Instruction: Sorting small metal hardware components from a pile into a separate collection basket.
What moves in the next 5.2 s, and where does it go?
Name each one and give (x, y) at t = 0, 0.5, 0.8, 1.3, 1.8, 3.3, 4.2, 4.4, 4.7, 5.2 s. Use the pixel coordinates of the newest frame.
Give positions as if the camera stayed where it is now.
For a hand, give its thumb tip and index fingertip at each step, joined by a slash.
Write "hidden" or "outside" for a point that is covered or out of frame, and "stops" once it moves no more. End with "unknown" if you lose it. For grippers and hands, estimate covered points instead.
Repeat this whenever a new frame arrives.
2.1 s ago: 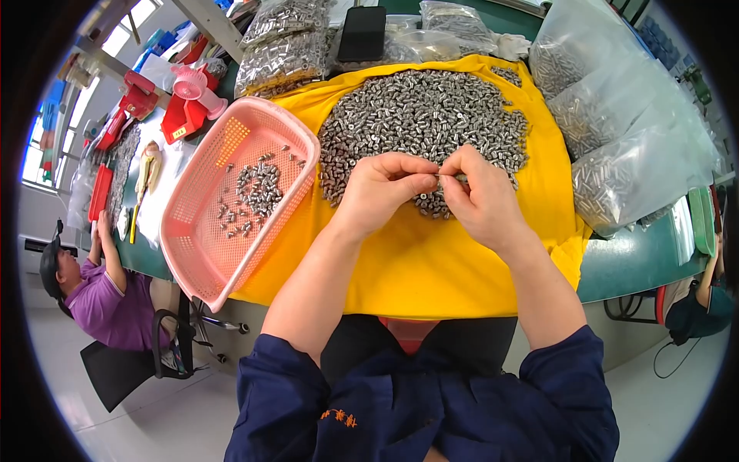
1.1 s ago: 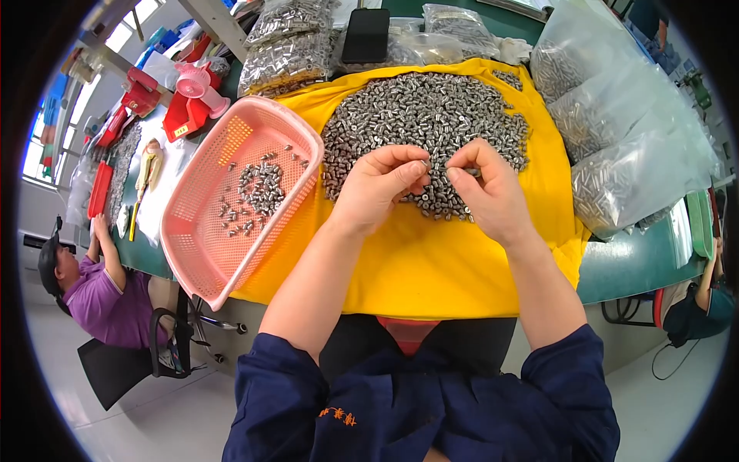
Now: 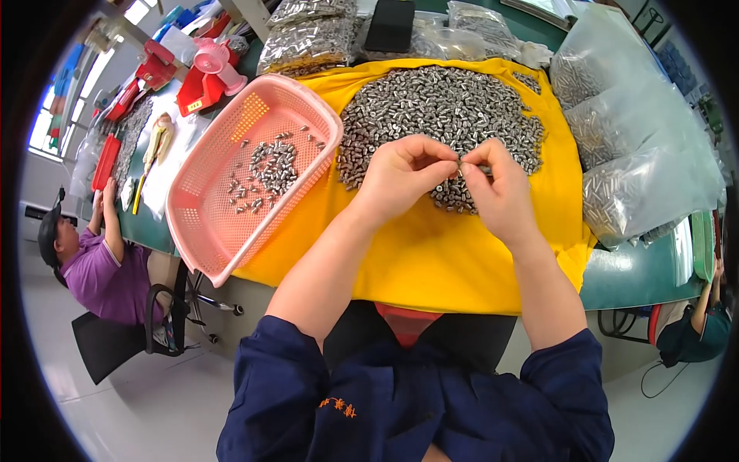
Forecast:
thin metal pin: (461, 163) (488, 143) (468, 143) (470, 150) (468, 149) (479, 153) (476, 154) stops
small metal sleeve: hidden hidden hidden hidden (450, 141) (471, 155) stops
left hand: (450, 167)/(451, 157) (265, 172)/(245, 138) (400, 190)/(402, 171) (409, 166)/(411, 166) (446, 143)/(446, 136) (468, 167)/(469, 153) (471, 150)/(470, 141) (447, 152)/(449, 144) (457, 155)/(463, 146) (458, 160)/(462, 154)
right hand: (467, 167)/(469, 163) (490, 145)/(489, 145) (473, 147)/(475, 146) (476, 151)/(477, 150) (475, 153)/(474, 150) (485, 158)/(484, 156) (507, 155)/(508, 151) (473, 157)/(475, 153) (480, 160)/(479, 155) (476, 163)/(478, 160)

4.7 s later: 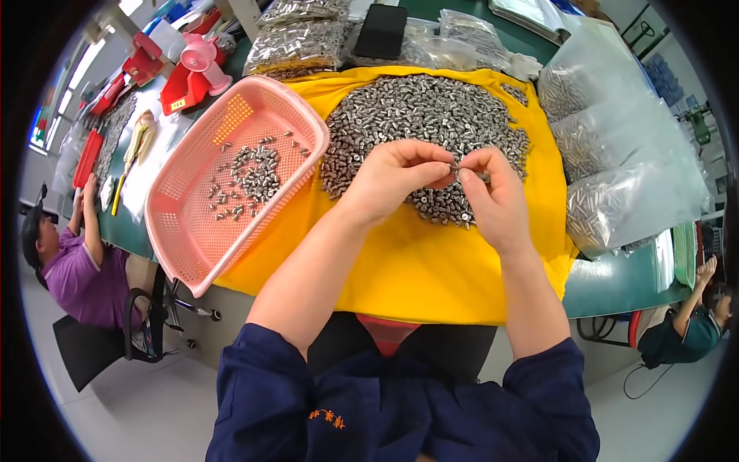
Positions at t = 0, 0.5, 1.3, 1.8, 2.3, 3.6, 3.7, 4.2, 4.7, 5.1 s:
thin metal pin: (458, 167) (456, 170) (457, 162) (457, 164) (447, 174) (442, 177) (440, 178) (441, 182) (467, 158) (459, 160)
small metal sleeve: hidden hidden hidden (385, 184) (439, 172) (434, 176) (434, 176) (436, 180) hidden hidden
left hand: (442, 167)/(449, 158) (443, 173)/(447, 166) (251, 161)/(241, 135) (382, 187)/(380, 177) (429, 179)/(431, 166) (422, 175)/(428, 163) (422, 175)/(429, 165) (428, 182)/(431, 173) (297, 143)/(294, 130) (369, 213)/(369, 204)
right hand: (465, 173)/(464, 167) (461, 175)/(463, 172) (466, 167)/(468, 164) (466, 168)/(467, 165) (459, 179)/(459, 175) (452, 182)/(452, 178) (452, 182)/(452, 178) (451, 188)/(454, 186) (473, 164)/(473, 165) (467, 166)/(467, 164)

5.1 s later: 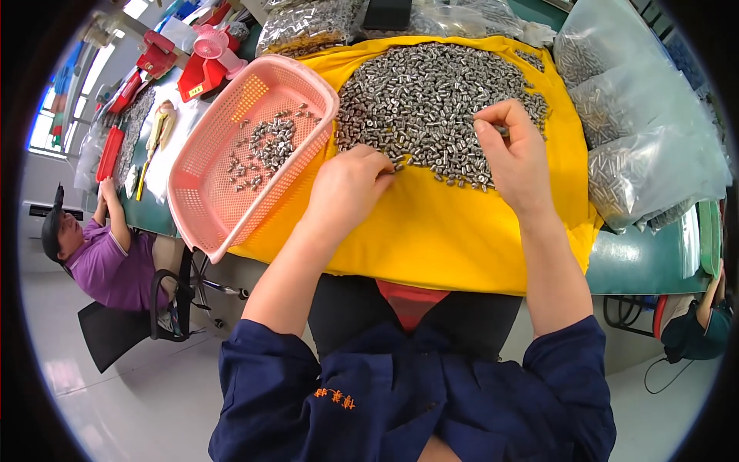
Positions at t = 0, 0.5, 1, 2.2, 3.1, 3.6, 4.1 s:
thin metal pin: (472, 119) (468, 120) (465, 130) (459, 135) (451, 142) (467, 122) (462, 122)
left hand: (386, 176)/(386, 167) (390, 178)/(388, 170) (425, 142)/(431, 133) (427, 138)/(431, 127) (439, 143)/(441, 133) (366, 139)/(366, 116) (408, 158)/(405, 147)
right hand: (480, 125)/(481, 123) (477, 128)/(476, 125) (475, 135)/(474, 129) (472, 144)/(474, 138) (460, 148)/(460, 139) (476, 130)/(475, 127) (472, 131)/(472, 127)

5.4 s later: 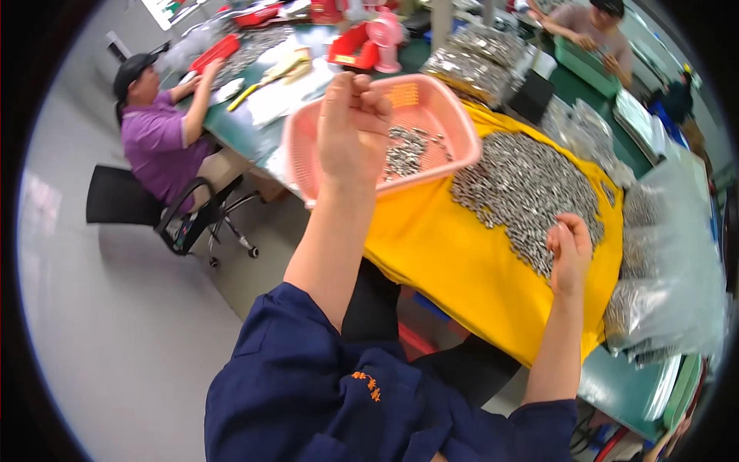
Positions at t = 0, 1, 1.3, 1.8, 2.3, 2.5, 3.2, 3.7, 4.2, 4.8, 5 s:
small metal sleeve: hidden hidden hidden hidden (418, 75) (464, 117) (544, 222) (536, 227) (536, 213) (543, 222) (542, 223)
left hand: (335, 84)/(345, 86) (293, 175)/(288, 172) (287, 170)/(284, 167) (260, 144)/(261, 144) (401, 81)/(404, 67) (538, 160)/(541, 151) (536, 221)/(542, 216) (531, 228)/(537, 223) (530, 215)/(538, 210) (536, 217)/(542, 215) (536, 220)/(542, 216)
right hand: (558, 225)/(556, 216) (560, 216)/(557, 211) (560, 217)/(558, 211) (559, 217)/(556, 211) (555, 222)/(553, 212) (551, 222)/(551, 216) (553, 229)/(554, 227) stops

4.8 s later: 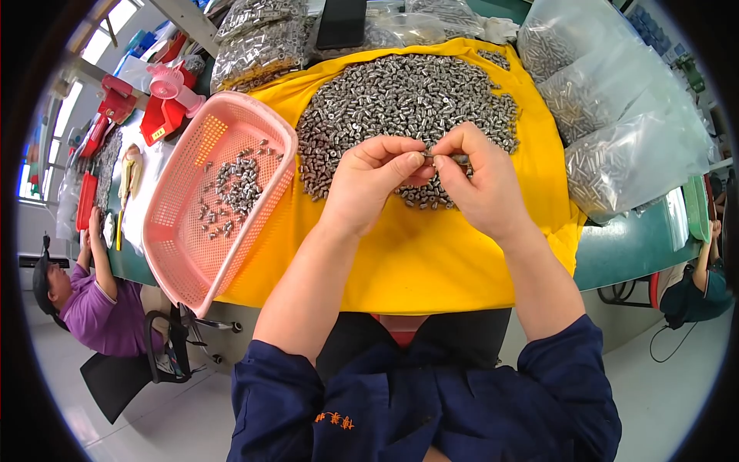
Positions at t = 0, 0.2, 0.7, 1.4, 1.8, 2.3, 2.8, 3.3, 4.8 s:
thin metal pin: (432, 155) (430, 156) (438, 135) (428, 151) (422, 162) (420, 159) (421, 155) (420, 165) (437, 136)
left hand: (411, 156)/(419, 146) (414, 157)/(420, 147) (237, 151)/(230, 134) (403, 168)/(405, 157) (407, 170)/(411, 157) (405, 167)/(407, 158) (393, 157)/(398, 147) (404, 165)/(408, 156) (394, 175)/(396, 167)
right hand: (444, 159)/(446, 156) (443, 162)/(443, 157) (444, 140)/(445, 141) (438, 153)/(439, 151) (434, 167)/(433, 163) (434, 166)/(437, 161) (433, 160)/(432, 156) (434, 169)/(435, 165) (445, 142)/(444, 139)

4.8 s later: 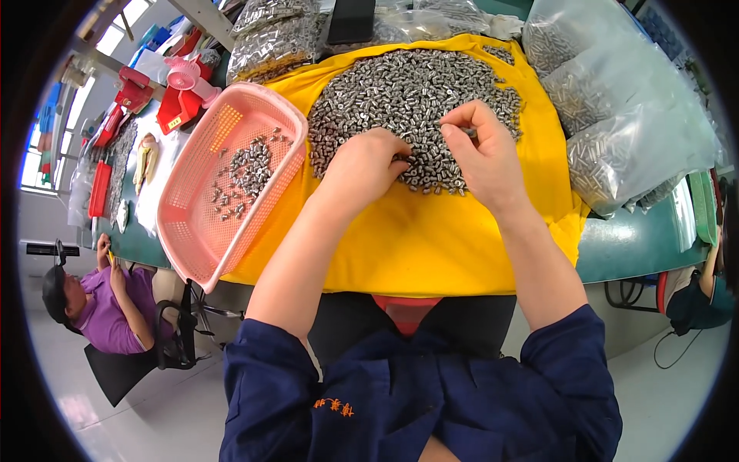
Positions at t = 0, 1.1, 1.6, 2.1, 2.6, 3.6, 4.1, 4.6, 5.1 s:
thin metal pin: (439, 122) (421, 148) (421, 151) (422, 144) (423, 149) (425, 137) (428, 136) (427, 143) (422, 152)
small metal sleeve: (408, 158) (418, 149) (418, 151) (414, 145) (421, 148) hidden hidden hidden hidden
small metal sleeve: hidden hidden hidden hidden hidden (387, 161) (410, 138) (420, 146) (420, 154)
left hand: (400, 162)/(402, 154) (406, 152)/(411, 139) (415, 158)/(418, 147) (404, 145)/(409, 135) (410, 152)/(414, 144) (385, 167)/(379, 159) (401, 147)/(402, 143) (408, 150)/(414, 138) (411, 155)/(416, 144)
right hand: (447, 129)/(446, 126) (432, 150)/(433, 146) (430, 156)/(436, 152) (434, 147)/(434, 141) (436, 152)/(438, 148) (436, 143)/(437, 139) (437, 140)/(438, 137) (435, 148)/(438, 145) (435, 156)/(438, 153)

